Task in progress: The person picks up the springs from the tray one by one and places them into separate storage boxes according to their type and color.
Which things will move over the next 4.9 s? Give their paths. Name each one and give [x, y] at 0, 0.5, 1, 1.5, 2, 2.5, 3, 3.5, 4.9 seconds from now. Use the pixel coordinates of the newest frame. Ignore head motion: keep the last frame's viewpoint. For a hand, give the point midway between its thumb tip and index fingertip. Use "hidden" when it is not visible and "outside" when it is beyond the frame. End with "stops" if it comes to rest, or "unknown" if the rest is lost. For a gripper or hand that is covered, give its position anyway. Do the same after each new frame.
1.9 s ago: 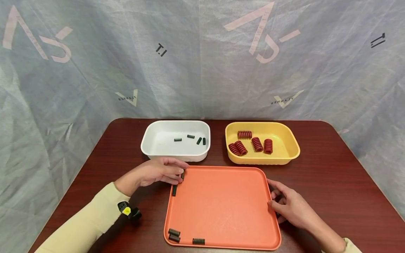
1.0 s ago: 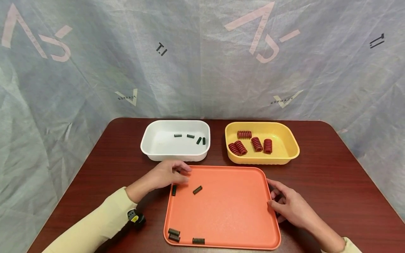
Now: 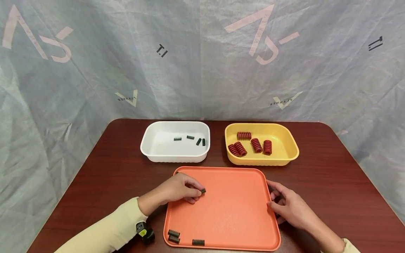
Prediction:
small dark green spring: [203, 191] [200, 182] [198, 170] [185, 141] [179, 131] [177, 131] [196, 141] stops
left hand: [203, 193] [201, 184] [200, 171] [185, 142] [177, 130] [177, 133] [174, 136] [175, 133] [182, 171]

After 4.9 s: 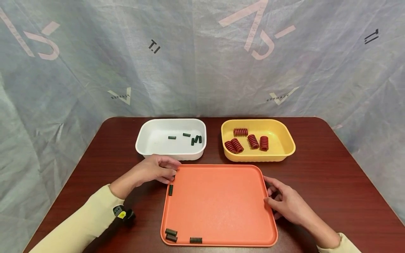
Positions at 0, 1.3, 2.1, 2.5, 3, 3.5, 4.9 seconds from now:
small dark green spring: hidden [179, 176] [180, 177] [183, 178] [185, 171] [179, 143] [195, 144]
left hand: [178, 170] [180, 174] [183, 173] [186, 175] [187, 167] [181, 140] [171, 132]

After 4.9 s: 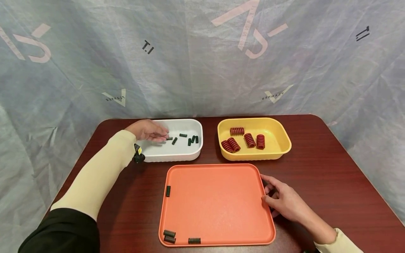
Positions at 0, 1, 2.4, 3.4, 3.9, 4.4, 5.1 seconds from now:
small dark green spring: [168, 191] [168, 191] [168, 191] [176, 188] [181, 179] [180, 167] [171, 147]
left hand: [167, 133] [174, 141] [173, 183] [180, 185] [184, 176] [183, 165] [175, 143]

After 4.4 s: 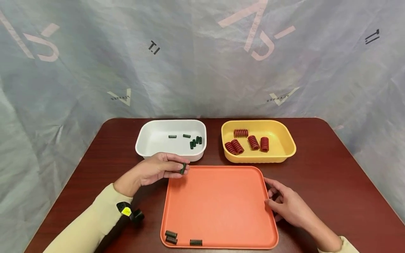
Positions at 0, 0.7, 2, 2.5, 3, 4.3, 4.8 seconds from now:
small dark green spring: [184, 169] [176, 148] [171, 131] [169, 133] [160, 137] stops
left hand: [186, 166] [178, 144] [172, 129] [169, 130] [169, 131] [200, 200] [200, 227]

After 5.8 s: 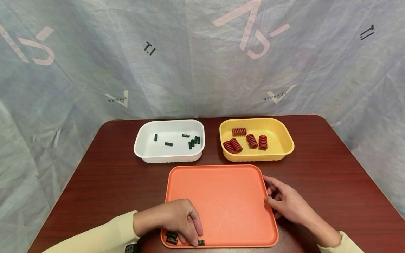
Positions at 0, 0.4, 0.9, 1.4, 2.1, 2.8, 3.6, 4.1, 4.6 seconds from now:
small dark green spring: [199, 242] [199, 241] [200, 231] [202, 211] [188, 154] [178, 127] [170, 130] [179, 137] [179, 137]
left hand: [198, 240] [198, 241] [201, 231] [205, 209] [189, 152] [177, 125] [169, 128] [169, 131] [170, 132]

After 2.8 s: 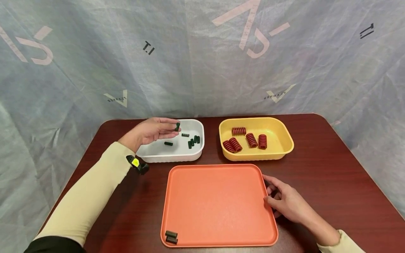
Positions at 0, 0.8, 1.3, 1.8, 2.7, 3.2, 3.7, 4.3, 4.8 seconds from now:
small dark green spring: [177, 126] [170, 130] [178, 137] stops
left hand: [177, 125] [169, 127] [169, 130] [169, 131] [184, 193] [181, 222] [174, 233] [172, 238] [177, 231]

